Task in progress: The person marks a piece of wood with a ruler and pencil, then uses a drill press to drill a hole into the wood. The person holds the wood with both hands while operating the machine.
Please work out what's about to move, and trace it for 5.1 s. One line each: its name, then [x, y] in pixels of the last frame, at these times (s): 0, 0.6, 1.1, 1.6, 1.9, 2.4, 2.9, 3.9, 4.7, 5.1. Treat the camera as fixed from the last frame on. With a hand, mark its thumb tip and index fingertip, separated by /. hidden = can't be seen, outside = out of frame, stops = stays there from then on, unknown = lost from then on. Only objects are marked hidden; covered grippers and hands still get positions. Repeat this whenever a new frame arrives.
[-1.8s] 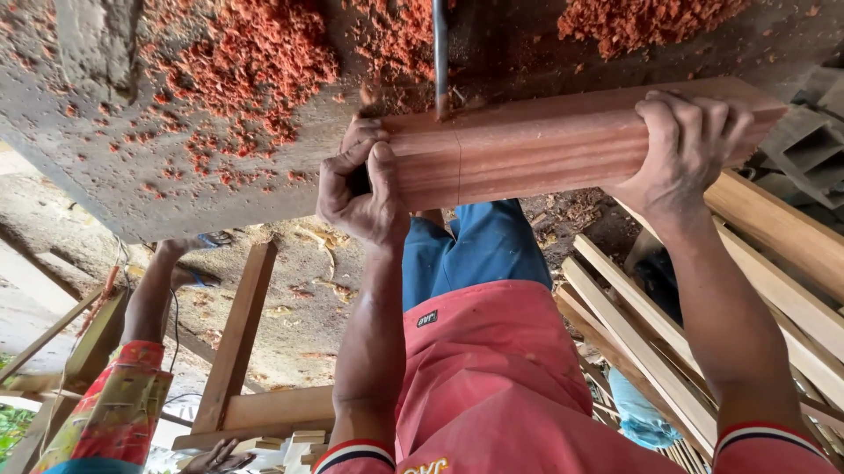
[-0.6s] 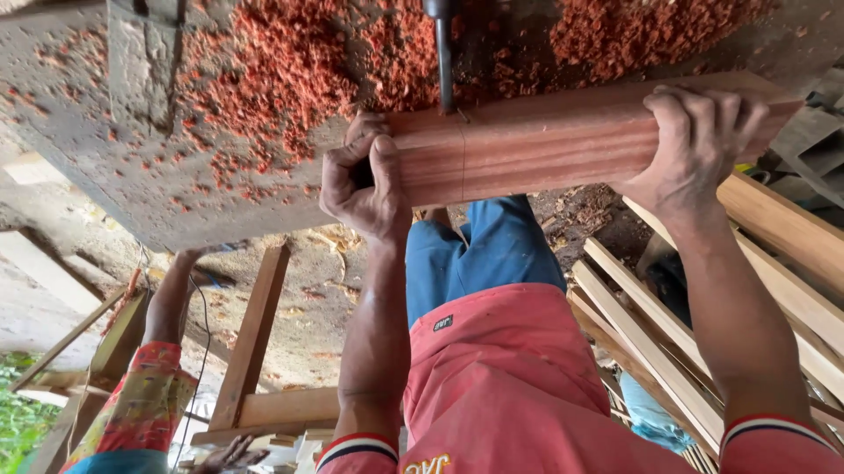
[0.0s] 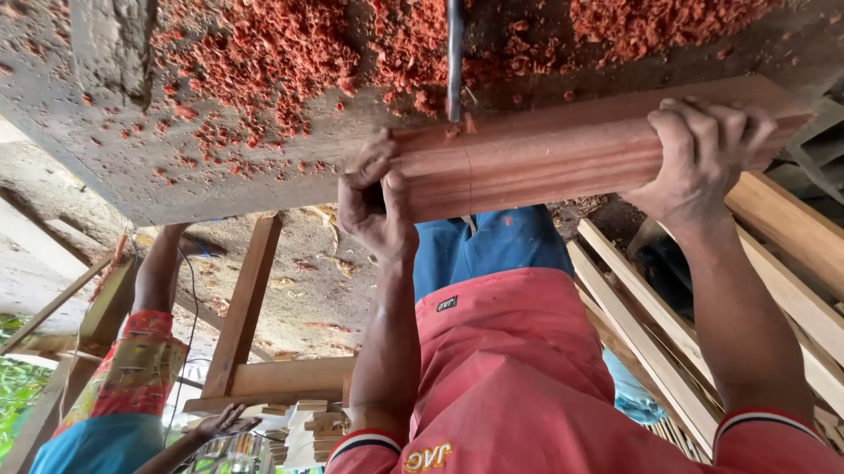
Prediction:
reddish-brown wooden block: [587, 147] [585, 128] [578, 121] [584, 122] [592, 128] [608, 120] [607, 115] [587, 148] [580, 129] [590, 122]
left hand: [393, 178]/[390, 169] [389, 154]/[392, 160] [385, 149]/[392, 162] [385, 150]/[392, 166] [382, 143]/[386, 169] [385, 126]/[386, 161] [382, 117]/[388, 146] [391, 167]/[393, 184] [381, 148]/[386, 164] [386, 135]/[389, 158]
right hand: [598, 161]/[658, 116] [598, 176]/[666, 103] [615, 139]/[668, 104] [652, 135]/[672, 92] [636, 130]/[677, 92] [610, 132]/[685, 83] [626, 129]/[687, 81] [596, 213]/[662, 117] [622, 134]/[662, 110] [611, 131]/[672, 102]

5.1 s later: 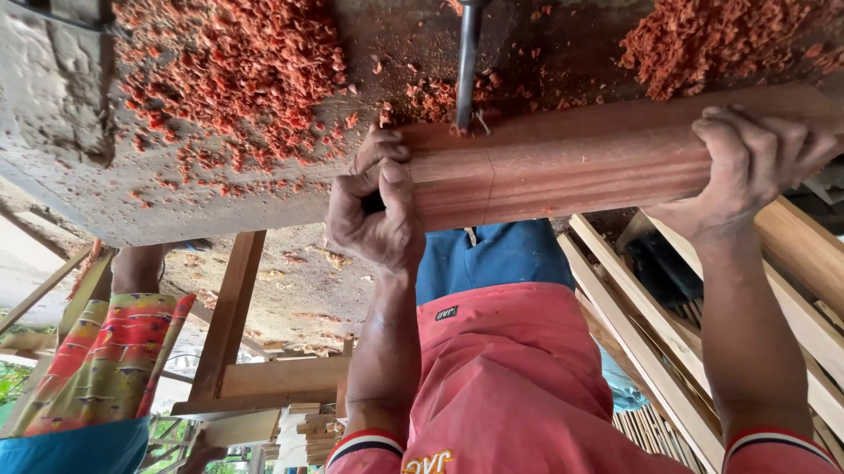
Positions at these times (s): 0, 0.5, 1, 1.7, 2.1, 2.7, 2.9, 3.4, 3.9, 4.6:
reddish-brown wooden block: [616, 155] [625, 148] [615, 162] [617, 150] [621, 145] [612, 150] [614, 146] [621, 137] [594, 200] [595, 203]
left hand: [391, 168]/[393, 190] [391, 151]/[395, 169] [382, 177]/[389, 205] [386, 161]/[392, 183] [384, 161]/[390, 187] [383, 173]/[389, 190] [383, 172]/[391, 187] [377, 153]/[383, 173] [398, 228]/[410, 216] [408, 236]/[413, 222]
right hand: [631, 157]/[700, 131] [655, 156]/[712, 118] [650, 169]/[688, 127] [638, 158]/[694, 129] [612, 236]/[701, 121] [610, 173]/[692, 129] [614, 159]/[693, 129] [626, 145]/[702, 117] [606, 207]/[669, 182] [619, 210]/[671, 168]

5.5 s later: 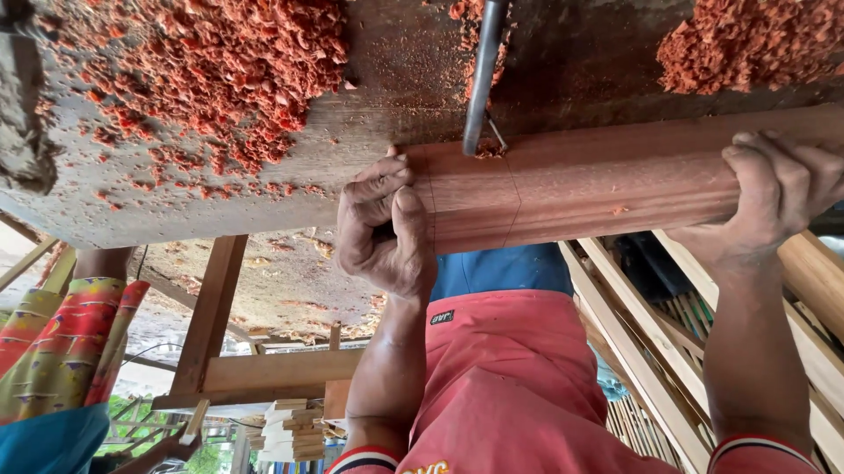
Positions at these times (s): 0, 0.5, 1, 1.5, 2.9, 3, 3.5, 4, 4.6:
reddish-brown wooden block: [636, 176] [651, 182] [662, 180] [672, 170] [650, 197] [646, 194] [652, 178] [640, 185] [636, 182]
left hand: [405, 195]/[412, 195] [412, 190]/[417, 202] [407, 184]/[418, 208] [409, 174]/[411, 219] [430, 208]/[425, 209] [428, 204]/[423, 210] [414, 185]/[414, 198] [412, 202]/[413, 218] [407, 196]/[409, 208]
right hand: [687, 197]/[727, 157] [652, 209]/[739, 146] [651, 199]/[745, 142] [690, 160]/[751, 131] [649, 233]/[727, 158] [644, 216]/[726, 156] [628, 237]/[737, 142] [639, 219]/[725, 152] [616, 235]/[727, 151]

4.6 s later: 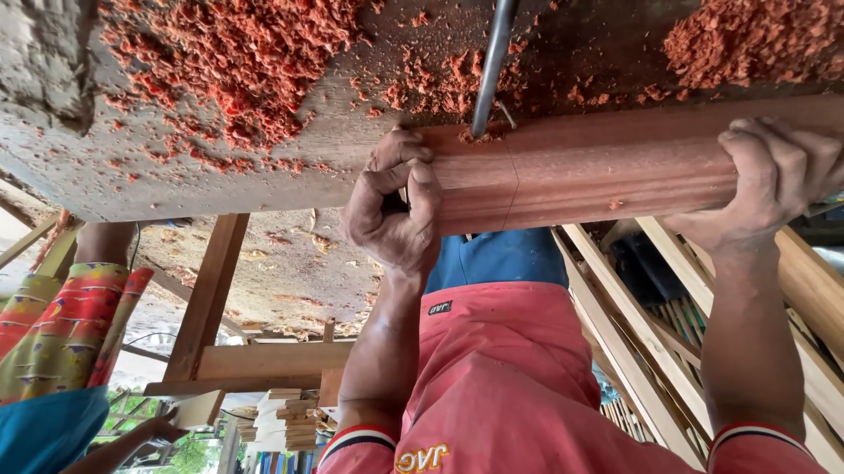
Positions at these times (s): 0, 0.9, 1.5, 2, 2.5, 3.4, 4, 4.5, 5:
reddish-brown wooden block: [638, 163] [668, 147] [638, 178] [654, 163] [655, 162] [686, 143] [688, 141] [651, 168] [652, 148]
left hand: [418, 167]/[419, 182] [436, 131]/[431, 152] [425, 197]/[424, 190] [433, 171]/[436, 171] [432, 165]/[435, 171] [432, 136]/[439, 146] [442, 124]/[449, 141] [434, 174]/[437, 184] [433, 148]/[438, 158]
right hand: [616, 221]/[724, 140] [674, 164]/[758, 122] [645, 197]/[727, 151] [661, 189]/[743, 143] [645, 193]/[743, 142] [700, 162]/[764, 122] [657, 173]/[780, 85] [677, 178]/[733, 137] [657, 178]/[742, 132]

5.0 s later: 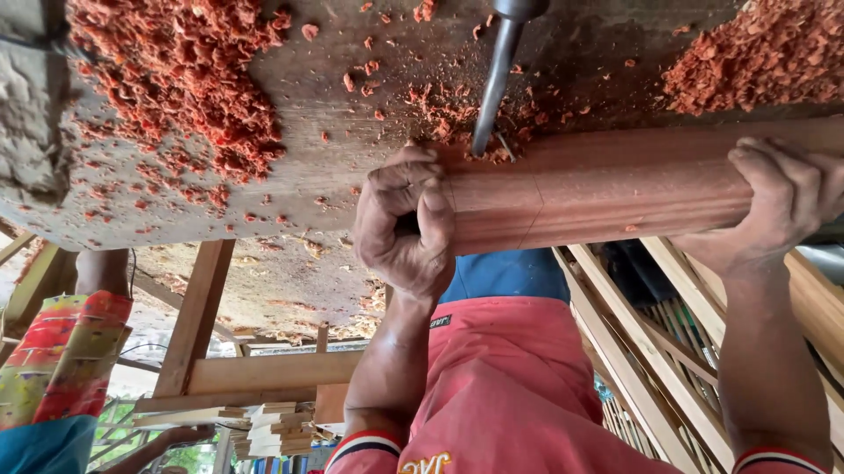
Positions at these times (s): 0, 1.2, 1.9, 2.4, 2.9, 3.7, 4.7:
reddish-brown wooden block: [649, 183] [670, 178] [661, 184] [663, 181] [670, 173] [631, 223] [641, 196]
left hand: [432, 190]/[436, 196] [439, 175]/[438, 192] [429, 192]/[431, 199] [427, 169]/[433, 175] [420, 165]/[422, 203] [586, 273]/[504, 202] [421, 230]/[424, 211]
right hand: [652, 203]/[735, 161] [619, 247]/[746, 142] [648, 196]/[728, 160] [612, 226]/[735, 149] [648, 181]/[731, 130] [618, 271]/[713, 217] [647, 217]/[721, 169]

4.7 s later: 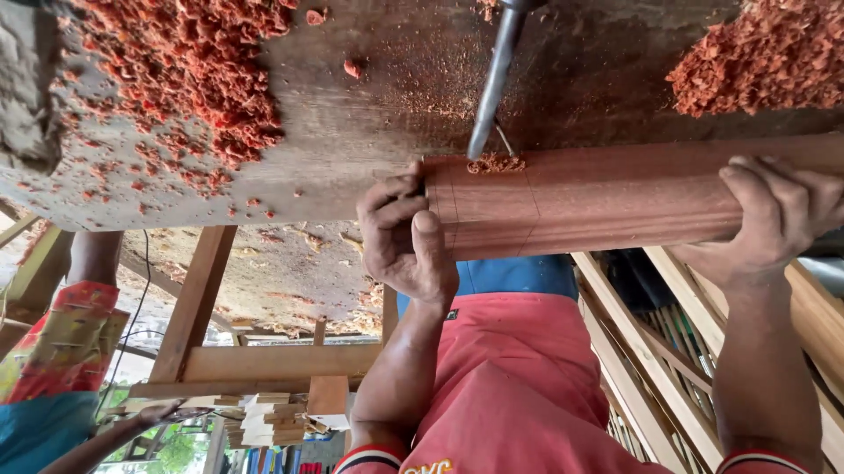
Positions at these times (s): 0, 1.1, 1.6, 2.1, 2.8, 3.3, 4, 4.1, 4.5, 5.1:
reddish-brown wooden block: [646, 196] [651, 185] [654, 186] [663, 183] [681, 171] [683, 169] [654, 197] [653, 194] [653, 183] [676, 172]
left hand: [423, 221]/[428, 203] [409, 198]/[433, 205] [413, 199]/[435, 200] [415, 196]/[437, 199] [414, 177]/[439, 193] [415, 168]/[439, 175] [441, 202]/[443, 198] [439, 201]/[443, 198] [438, 184]/[441, 192] [445, 163]/[445, 176]
right hand: [651, 219]/[727, 172] [670, 201]/[748, 160] [674, 199]/[754, 157] [686, 190]/[759, 156] [671, 197]/[766, 144] [665, 208]/[769, 140] [647, 235]/[740, 162] [661, 224]/[740, 164] [669, 193]/[745, 159] [677, 194]/[751, 153]

